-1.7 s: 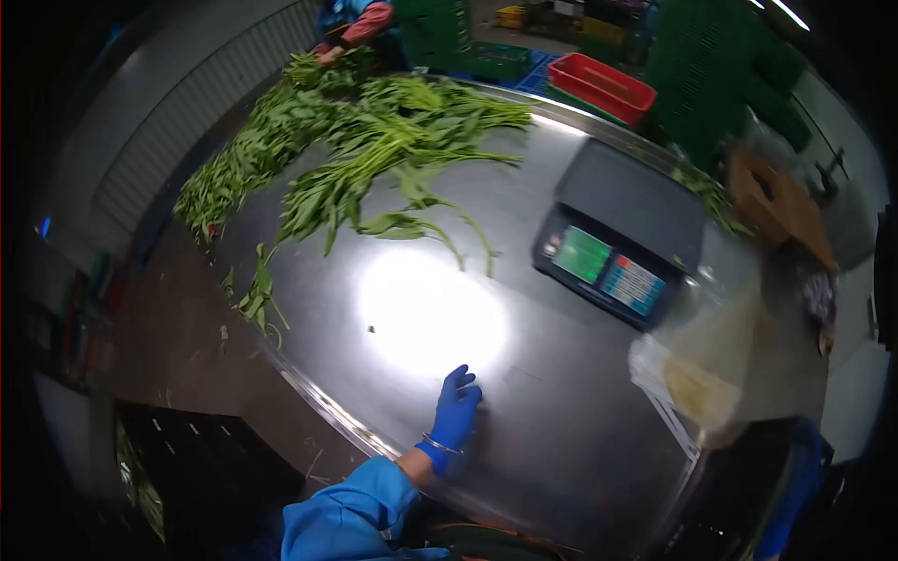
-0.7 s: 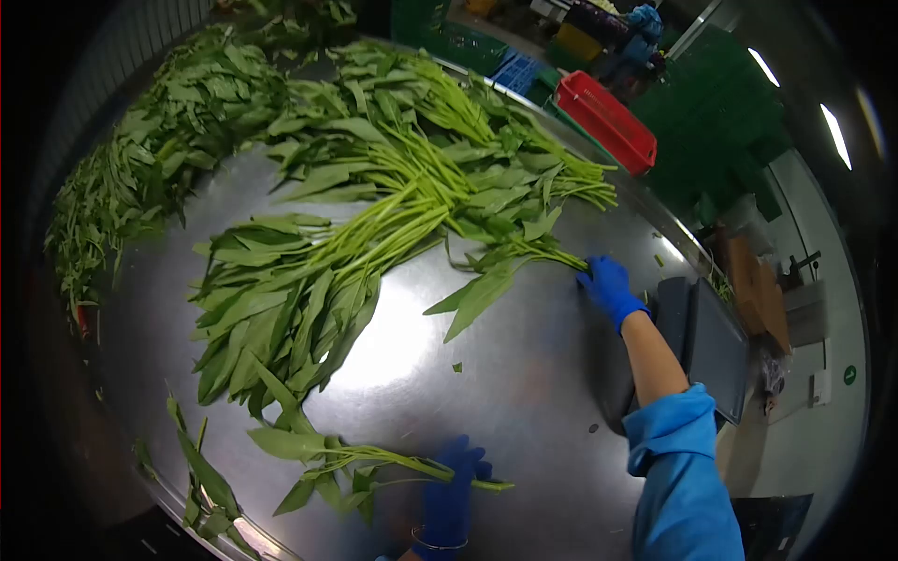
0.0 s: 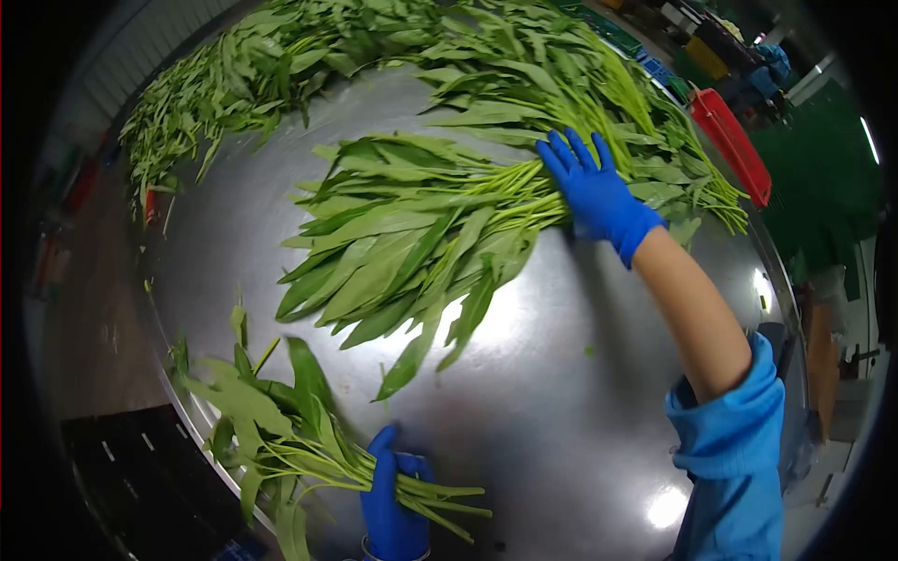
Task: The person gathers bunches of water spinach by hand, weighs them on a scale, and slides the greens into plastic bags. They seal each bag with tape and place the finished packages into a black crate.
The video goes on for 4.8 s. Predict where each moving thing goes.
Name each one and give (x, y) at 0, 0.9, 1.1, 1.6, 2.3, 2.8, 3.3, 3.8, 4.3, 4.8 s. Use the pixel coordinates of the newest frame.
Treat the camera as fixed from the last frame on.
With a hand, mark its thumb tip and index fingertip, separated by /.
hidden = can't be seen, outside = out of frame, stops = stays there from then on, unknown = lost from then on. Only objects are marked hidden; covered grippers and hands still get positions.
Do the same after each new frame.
bunch of water spinach: (435, 224) (378, 356) (364, 317) (350, 322) (341, 352) (406, 557) (664, 558) outside outside outside
bunch of water spinach: (519, 91) (519, 91) (519, 91) (496, 96) (555, 12) hidden (803, 394) (793, 395) stops
loose water spinach sprigs: (309, 456) (257, 451) (267, 406) hidden hidden hidden hidden hidden hidden hidden
left hand: (382, 455)/(385, 432) (494, 445)/(484, 413) (474, 408)/(472, 384) (458, 434)/(452, 408) (465, 417)/(457, 388) (482, 547)/(485, 521) outside outside outside outside
right hand: (578, 200)/(545, 146) (499, 339)/(501, 321) (505, 336)/(507, 308) (544, 180)/(561, 122) (696, 146)/(653, 111) unknown

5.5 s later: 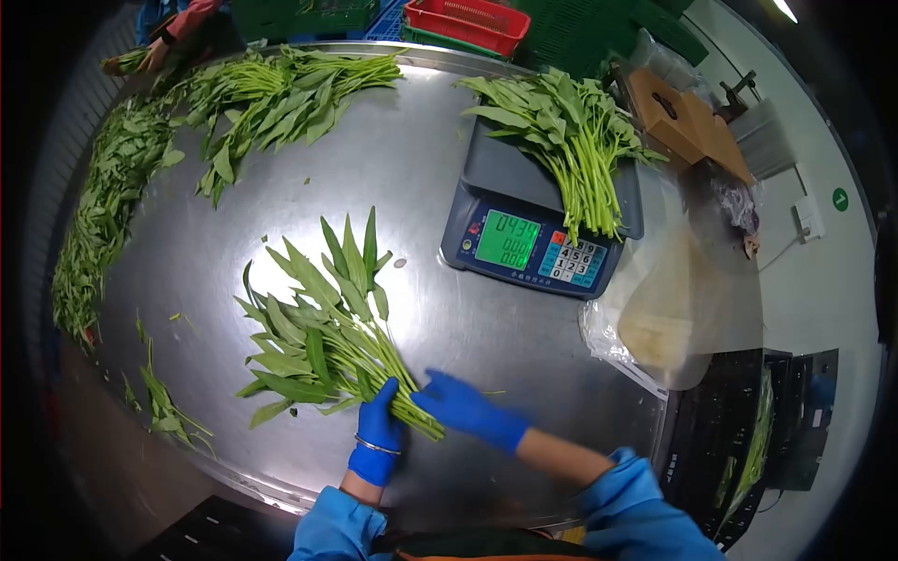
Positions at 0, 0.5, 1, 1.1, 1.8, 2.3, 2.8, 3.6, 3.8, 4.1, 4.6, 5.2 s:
bunch of water spinach: (334, 334) (336, 336) (322, 294) stops
bunch of water spinach: (568, 137) (568, 137) (568, 137) (568, 137) (570, 138) (583, 163) (460, 378) (603, 390) (607, 395) (616, 417) (568, 478) (586, 440)
translucent yellowish wrapping sheet: (666, 311) (666, 311) (666, 311) (672, 304) (603, 396) (595, 395) (595, 395) (595, 395) (595, 395) (551, 452) (530, 449) (552, 415)
left hand: (392, 383)/(392, 373) (403, 388)/(405, 380) (344, 364)/(329, 347) (338, 385)/(303, 361) (595, 152)/(550, 170) (613, 240)/(590, 214) (476, 471)/(470, 454) (585, 462)/(562, 439) (533, 449)/(516, 421) (549, 412)/(556, 394) (532, 467)/(567, 445) (569, 438)/(551, 419)
right hand: (417, 394)/(426, 379) (418, 409)/(419, 404) (636, 362)/(652, 333) (688, 382)/(701, 379) (710, 308)/(708, 295) (610, 257)/(616, 224) (493, 452)/(502, 429) (613, 457)/(607, 446) (668, 436)/(667, 432) (628, 482)/(615, 491) (610, 453)/(584, 466) (589, 478)/(604, 424)

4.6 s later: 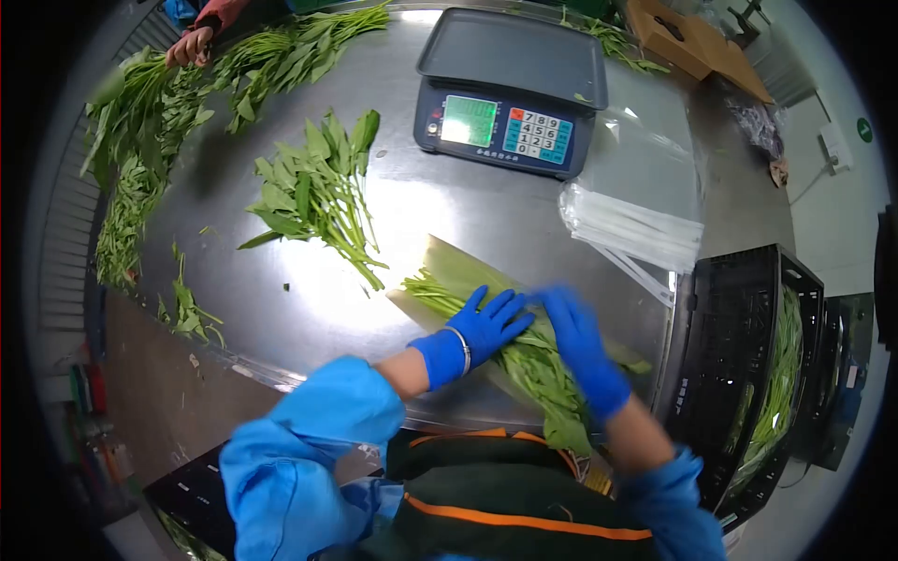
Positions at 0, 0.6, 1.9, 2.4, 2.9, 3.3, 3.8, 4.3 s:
bunch of water spinach: (519, 348) (541, 305) (637, 435) (589, 365) (671, 364) (785, 313) (693, 304) (677, 335)
translucent yellowish wrapping sheet: (505, 337) (530, 300) (612, 429) (575, 354) (639, 359) (749, 316) (842, 247) (819, 188)
clear plastic bag: (634, 189) (634, 189) (662, 305) (625, 334) (675, 377) (747, 287) (737, 287) (693, 353)
left hand: (490, 341)/(528, 318) (519, 297)/(507, 281) (617, 296)/(623, 290) (590, 304)/(577, 297) (649, 265)/(621, 272) (661, 346)/(717, 142) (740, 269)/(757, 122) (574, 414)/(604, 425)
right hand: (556, 308)/(527, 324) (546, 353)/(561, 285) (614, 477)/(649, 434) (655, 352)/(650, 346) (733, 397)/(726, 381) (857, 373)/(851, 350) unknown

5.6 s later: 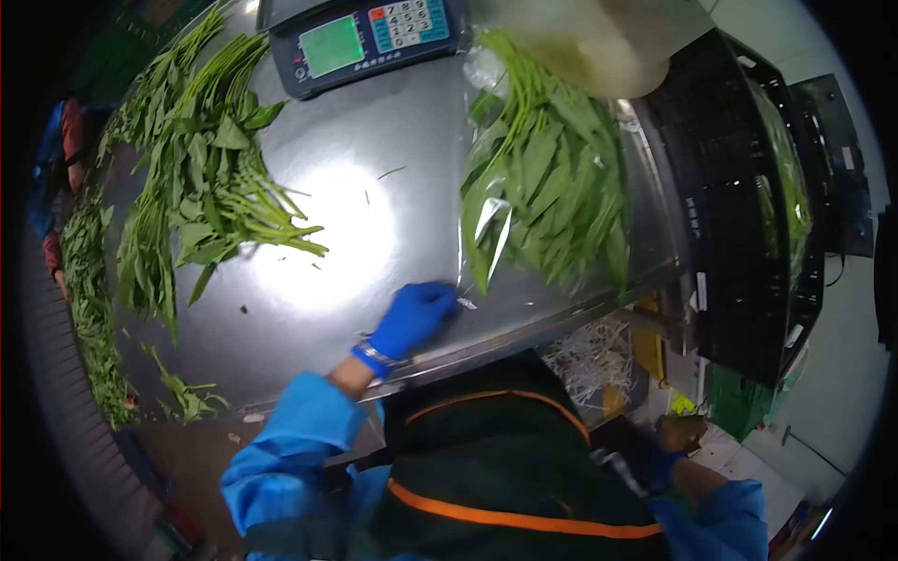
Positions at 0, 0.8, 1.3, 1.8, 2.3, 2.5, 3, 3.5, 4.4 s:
bunch of water spinach: (544, 175) (714, 95) (774, 165) (540, 256) (669, 223) (862, 191) hidden (824, 239) (824, 239)
clear plastic bag: (544, 182) (714, 95) (773, 172) (540, 256) (668, 222) (861, 190) hidden (823, 236) (823, 236)
left hand: (449, 294)/(452, 294) outside unknown
right hand: (635, 443)/(634, 439) (848, 217)/(844, 202) unknown

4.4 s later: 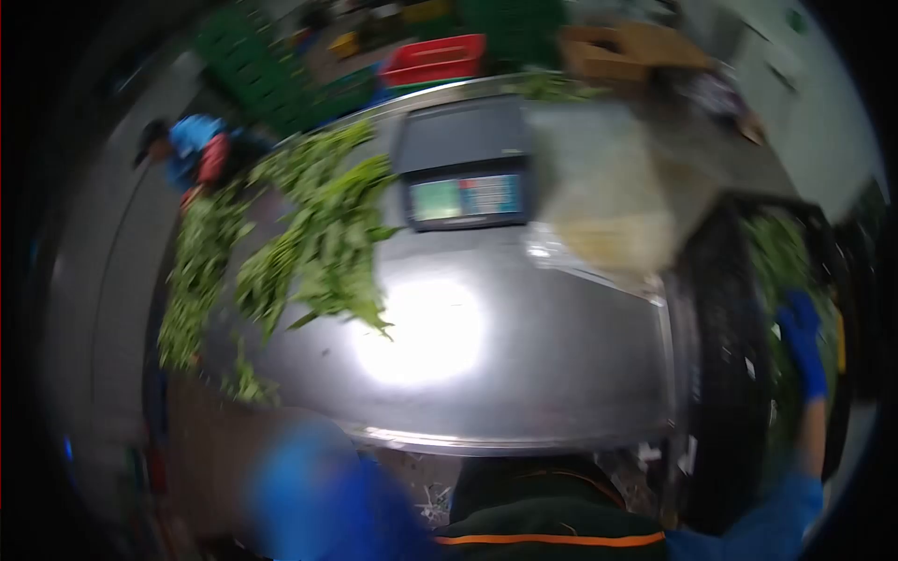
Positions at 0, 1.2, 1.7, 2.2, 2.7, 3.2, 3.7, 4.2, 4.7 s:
bunch of water spinach: (341, 280) (288, 276) (275, 274) (247, 311) (302, 280) (304, 278) (239, 301) (260, 302) (237, 310)
bunch of water spinach: (344, 210) (344, 210) (344, 210) (344, 210) (344, 210) (344, 210) (344, 210) (343, 221) (290, 189)
left hand: outside (350, 298)/(359, 299) (335, 310)/(350, 311) (302, 351)/(309, 350) (359, 290)/(364, 289) (364, 289)/(369, 288) (301, 334)/(305, 334) (312, 334)/(314, 336) (308, 337)/(311, 335)
right hand: (784, 315)/(792, 290) (353, 322)/(358, 309) (367, 294)/(372, 286) (358, 226)/(340, 239) (342, 225)/(343, 222) (344, 253)/(351, 256) (373, 194)/(346, 175) (366, 185)/(354, 175) (316, 211)/(322, 207)

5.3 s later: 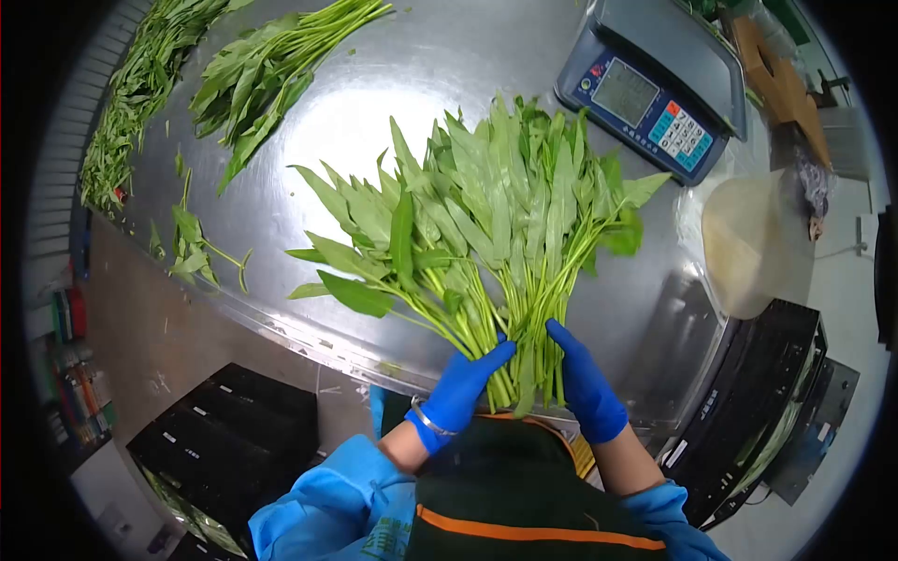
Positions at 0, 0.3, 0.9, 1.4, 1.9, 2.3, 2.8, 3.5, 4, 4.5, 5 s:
bunch of water spinach: (428, 252) (480, 246) (492, 254) (466, 245) (495, 222) (514, 235) (501, 233) (516, 230) (536, 205) outside outside
bunch of water spinach: (533, 224) (551, 229) (547, 228) (520, 212) (544, 207) (555, 223) (552, 224) (559, 226) (572, 198) outside outside
left hand: (503, 348)/(506, 335) (526, 354)/(527, 329) (519, 348)/(521, 332) (509, 365)/(513, 343) (532, 320)/(531, 304) (528, 336)/(530, 325) (521, 343)/(509, 330) (524, 335)/(514, 321) (554, 303)/(542, 280) (732, 43)/(723, 29) (442, 267)/(435, 245)
right hand: (550, 324)/(527, 321) (560, 333)/(548, 321) (651, 294)/(649, 283) (532, 312)/(536, 272) (540, 316)/(550, 298) (545, 332)/(542, 315) (545, 336)/(552, 321) (539, 342)/(549, 316) (569, 301)/(597, 255) (721, 54)/(724, 44) (497, 290)/(505, 265)

